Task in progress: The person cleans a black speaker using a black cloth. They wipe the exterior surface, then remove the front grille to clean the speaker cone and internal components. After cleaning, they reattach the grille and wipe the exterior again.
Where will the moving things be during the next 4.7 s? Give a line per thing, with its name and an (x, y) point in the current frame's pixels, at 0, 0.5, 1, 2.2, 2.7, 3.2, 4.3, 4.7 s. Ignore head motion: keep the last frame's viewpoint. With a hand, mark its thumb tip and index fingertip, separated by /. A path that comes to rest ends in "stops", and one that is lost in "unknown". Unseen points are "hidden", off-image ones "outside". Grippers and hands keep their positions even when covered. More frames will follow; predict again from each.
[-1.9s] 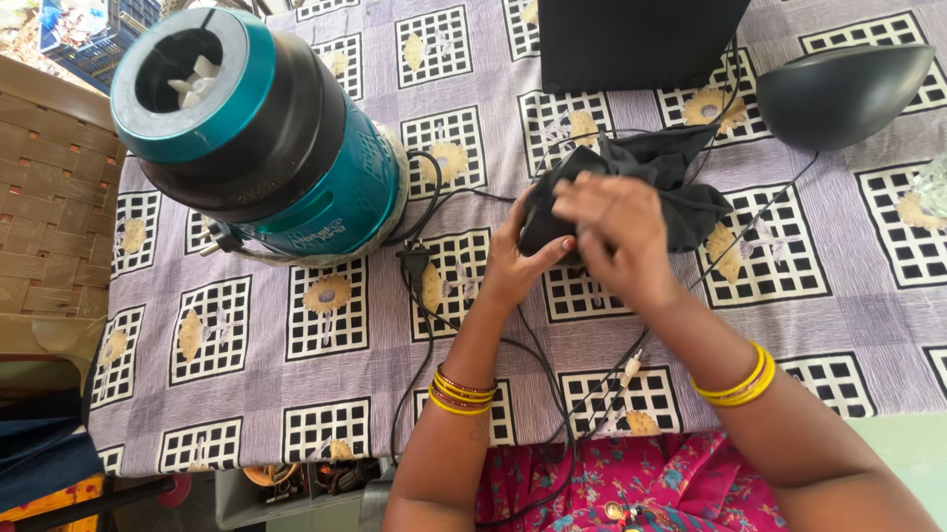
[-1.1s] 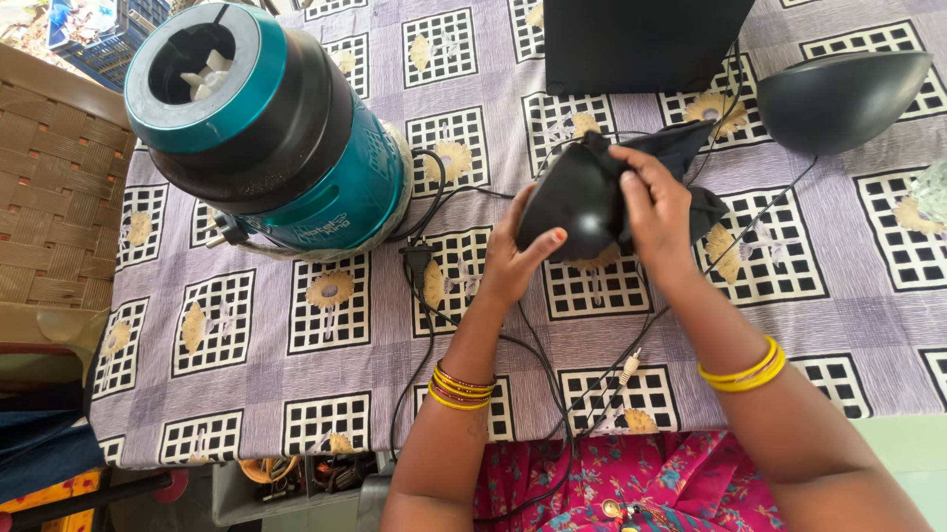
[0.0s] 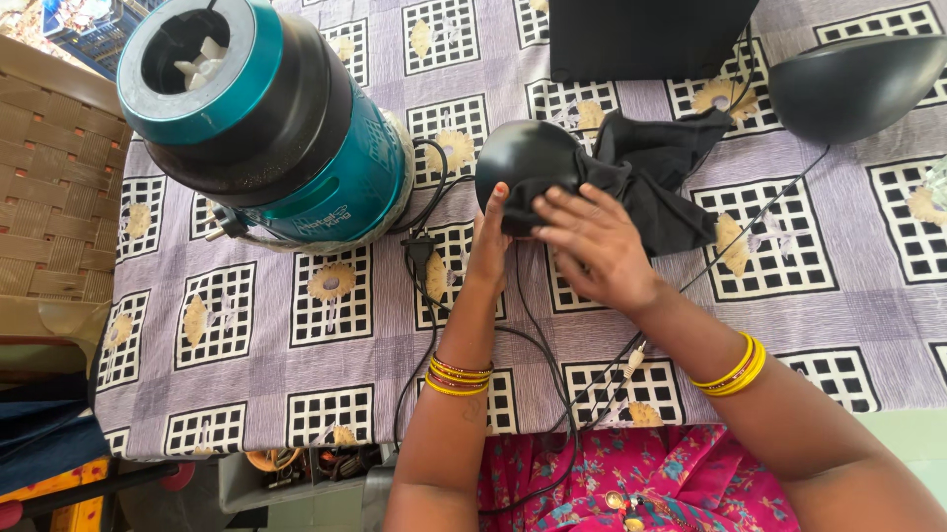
small rounded black speaker: (525, 167) (549, 189) (541, 189) (596, 181) (565, 207) (566, 214) (576, 233) (580, 232)
black cloth: (648, 177) (660, 168) (662, 170) (651, 165) (657, 157) (666, 160) (687, 157) (675, 157)
left hand: (497, 191)/(516, 187) (519, 211)/(518, 185) (522, 208)/(515, 183) (569, 244)/(554, 208) (565, 261)/(522, 172) (577, 274)/(545, 172) (581, 278)/(564, 188) (582, 277)/(568, 189)
right hand: (557, 242)/(538, 229) (613, 192)/(603, 162) (591, 210)/(585, 173) (659, 163)/(651, 143) (621, 182)/(608, 164) (606, 199)/(587, 185) (605, 192)/(588, 170) (610, 184)/(591, 172)

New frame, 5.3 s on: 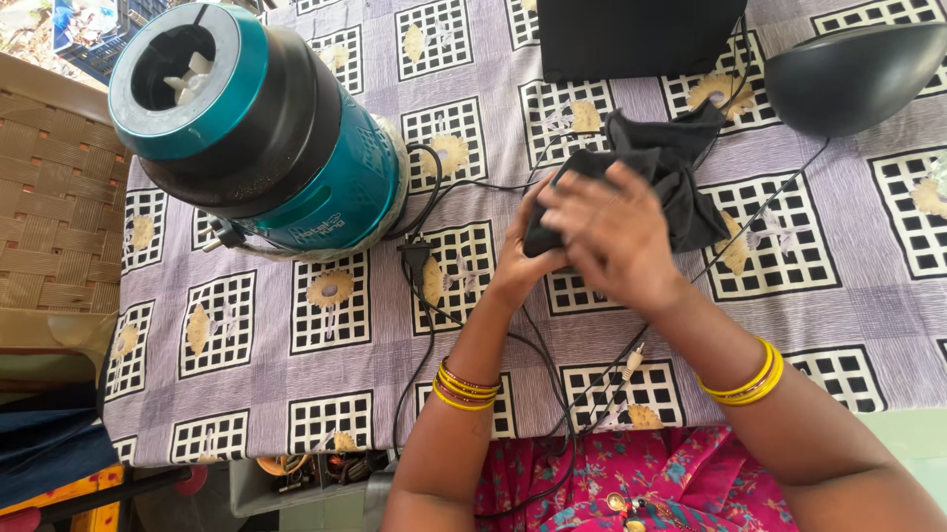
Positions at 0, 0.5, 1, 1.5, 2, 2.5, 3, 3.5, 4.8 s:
small rounded black speaker: (550, 214) (539, 190) (547, 190) (548, 190) (538, 182) (594, 179) (575, 193) (547, 195) (591, 231)
black cloth: (666, 170) (660, 166) (662, 153) (648, 152) (649, 161) (650, 169) (649, 155) (647, 162) (646, 147)
left hand: (570, 256)/(553, 176) (540, 223)/(530, 183) (528, 213)/(530, 184) (521, 208)/(526, 183) (530, 208)/(529, 183) (585, 251)/(542, 168) (563, 233)/(524, 182) (567, 243)/(513, 163) (595, 288)/(577, 192)
right hand: (576, 227)/(553, 215) (578, 220)/(553, 204) (614, 169)/(602, 148) (615, 169)/(602, 150) (586, 219)/(550, 207) (650, 150)/(627, 134) (626, 167)/(610, 150) (586, 229)/(557, 214) (612, 167)/(586, 157)

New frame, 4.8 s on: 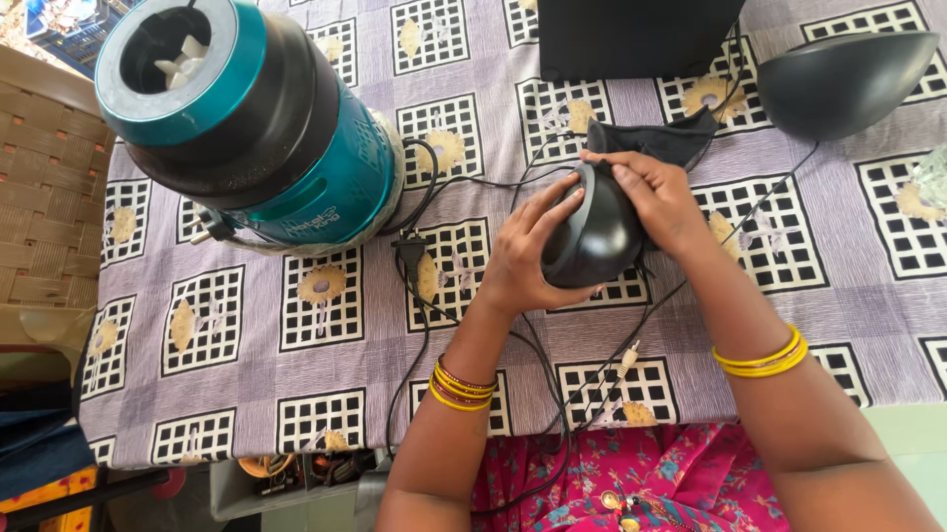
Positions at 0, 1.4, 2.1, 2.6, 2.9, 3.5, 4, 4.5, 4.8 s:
small rounded black speaker: (595, 229) (545, 192) (581, 212) (559, 193) (543, 190) (519, 185) (534, 189) (520, 187) (525, 189)
left hand: (597, 286)/(582, 190) (556, 232)/(513, 168) (599, 267)/(556, 171) (585, 247)/(533, 162) (551, 226)/(512, 165) (513, 201)/(501, 175) (546, 213)/(511, 169) (519, 204)/(508, 180) (523, 207)/(510, 183)
right hand: (616, 167)/(591, 156) (606, 183)/(590, 171) (625, 169)/(604, 153) (600, 207)/(572, 191) (618, 181)/(598, 164) (625, 168)/(612, 154) (593, 206)/(573, 172) (588, 206)/(575, 179) (590, 213)/(579, 184)

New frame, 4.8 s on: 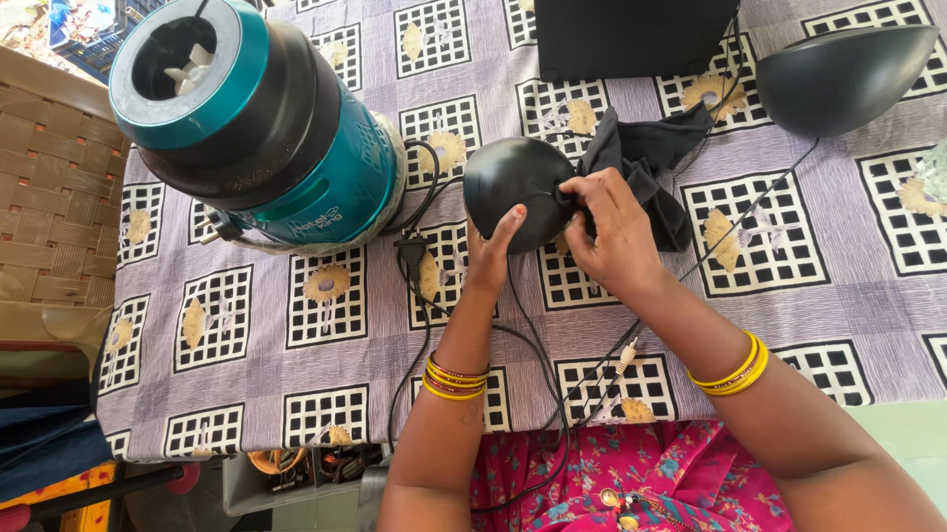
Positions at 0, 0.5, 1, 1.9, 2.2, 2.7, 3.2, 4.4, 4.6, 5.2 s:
small rounded black speaker: (518, 192) (542, 188) (538, 185) (512, 185) (505, 185) (510, 186) (559, 224) (533, 209) (518, 195) (521, 209)
black cloth: (644, 158) (639, 159) (635, 161) (633, 163) (627, 170) (627, 168) (634, 143) (627, 163) (621, 180) (625, 167)
left hand: (516, 210)/(503, 187) (559, 227)/(503, 169) (542, 230)/(485, 163) (526, 204)/(454, 169) (511, 198)/(440, 179) (468, 201)/(506, 184) (502, 218)/(542, 194) (492, 218)/(515, 199) (478, 213)/(505, 194) (496, 224)/(486, 172)
right hand: (580, 215)/(567, 186) (578, 216)/(563, 199) (560, 216)/(557, 191) (567, 209)/(558, 192) (548, 229)/(537, 218) (552, 246)/(537, 234) (612, 170)/(609, 157) (599, 207)/(585, 200) (553, 253)/(533, 245) (585, 226)/(559, 206)

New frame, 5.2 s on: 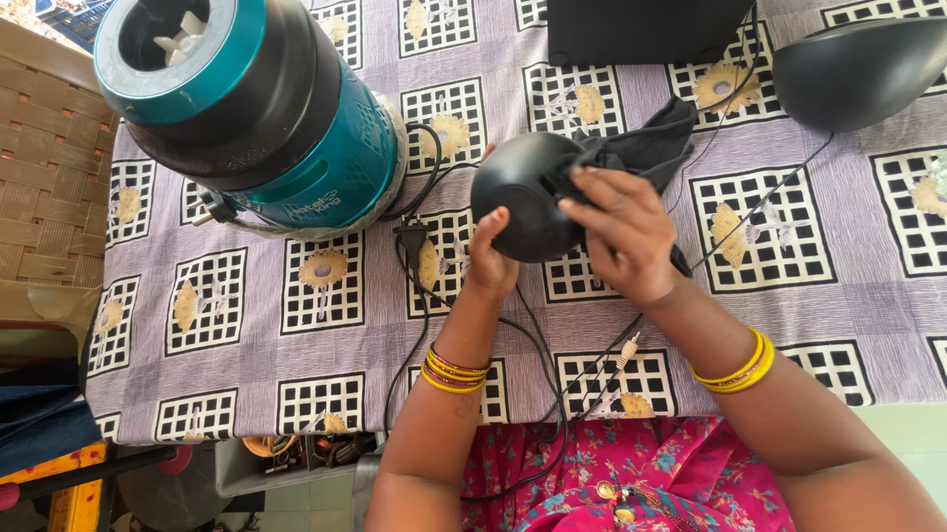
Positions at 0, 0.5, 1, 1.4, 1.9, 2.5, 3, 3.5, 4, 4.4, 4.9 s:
small rounded black speaker: (528, 197) (515, 185) (563, 188) (549, 183) (530, 192) (530, 200) stops
black cloth: (639, 157) (622, 157) (661, 136) (652, 150) (634, 172) (631, 163) stops
left hand: (503, 212)/(493, 158) (448, 196)/(487, 165) (516, 205)/(515, 153) (505, 192)/(511, 156) (488, 182)/(499, 147) (506, 187)/(506, 152) (504, 190)/(509, 156) (501, 187)/(511, 155) (508, 191)/(514, 154) stops
right hand: (595, 216)/(569, 195) (602, 180)/(604, 151) (630, 147)/(604, 137) (577, 202)/(598, 158) (553, 240)/(547, 217) (560, 222)/(545, 209) (555, 213)/(541, 192) (574, 228)/(545, 209) (546, 231)/(543, 215) (548, 223)/(552, 212) (552, 237)/(543, 220)

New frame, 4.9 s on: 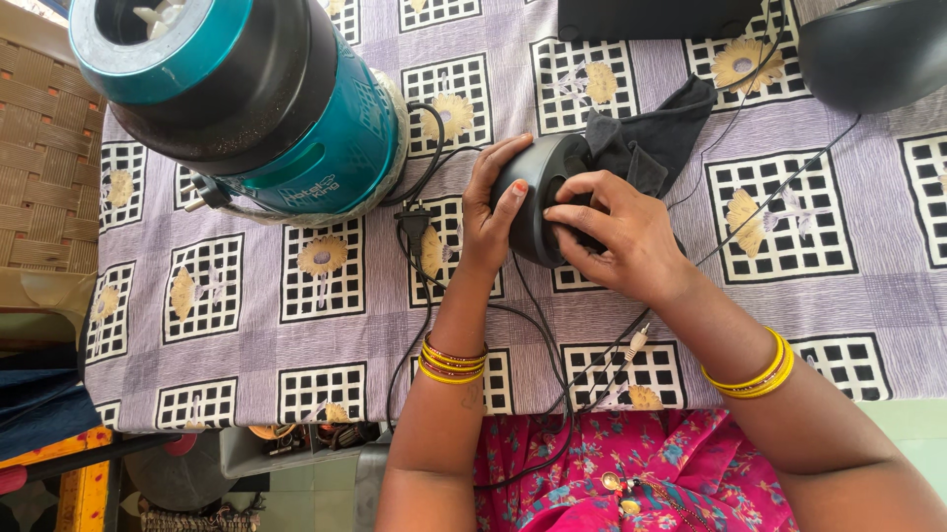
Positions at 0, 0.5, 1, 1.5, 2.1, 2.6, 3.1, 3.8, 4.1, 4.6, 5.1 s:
black cloth: (647, 146) (648, 149) (648, 146) (648, 146) (647, 147) (632, 186) (631, 172) (639, 169) (648, 143) (637, 162) (639, 162)
left hand: (523, 183)/(526, 140) (526, 188)/(528, 144) (532, 192)/(533, 146) (536, 192)/(538, 143) (538, 197)/(539, 147) (532, 193)/(535, 145) (539, 206)/(538, 156) (532, 204)/(529, 155) (537, 207)/(531, 157) (538, 208)/(532, 157) (544, 213)/(538, 159)
right hand: (563, 231)/(552, 212) (560, 226)/(571, 207) (561, 225)/(574, 206) (568, 223)/(582, 212) (566, 229)/(581, 218) (632, 148)/(648, 135) (605, 162)/(602, 147) (611, 172)/(604, 157) (597, 177)/(591, 159) (607, 169)/(609, 158) (598, 178)/(594, 158)

